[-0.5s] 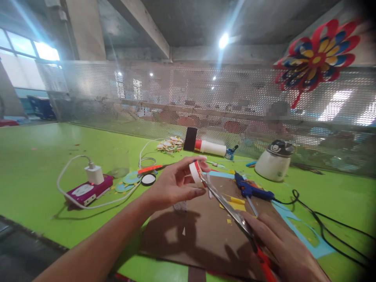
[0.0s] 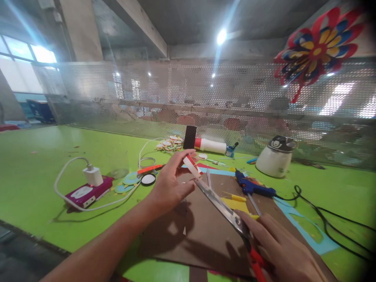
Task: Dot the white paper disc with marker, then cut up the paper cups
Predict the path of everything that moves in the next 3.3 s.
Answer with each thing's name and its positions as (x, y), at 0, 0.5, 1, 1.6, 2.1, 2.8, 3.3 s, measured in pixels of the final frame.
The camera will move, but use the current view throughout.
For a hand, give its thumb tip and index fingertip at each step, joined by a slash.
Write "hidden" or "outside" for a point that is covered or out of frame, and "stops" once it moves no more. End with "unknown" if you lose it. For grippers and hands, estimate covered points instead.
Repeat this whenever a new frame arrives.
cut paper cup base with dotted disc: (192, 166) (191, 166) (197, 173) (199, 178) (200, 180) (197, 175) (199, 176)
red-handled scissors: (238, 223) (239, 218) (246, 228) (245, 232) (248, 236) (243, 223) (244, 225)
left hand: (199, 182)/(195, 155) (200, 180)/(194, 154) (205, 191)/(205, 161) (206, 199)/(209, 160) (206, 202)/(210, 164) (206, 192)/(205, 159) (209, 195)/(206, 160)
right hand: (257, 245)/(236, 214) (259, 242)/(238, 213) (254, 241)/(237, 216) (259, 256)/(239, 229) (253, 252)/(231, 229) (258, 244)/(240, 213) (259, 248)/(239, 216)

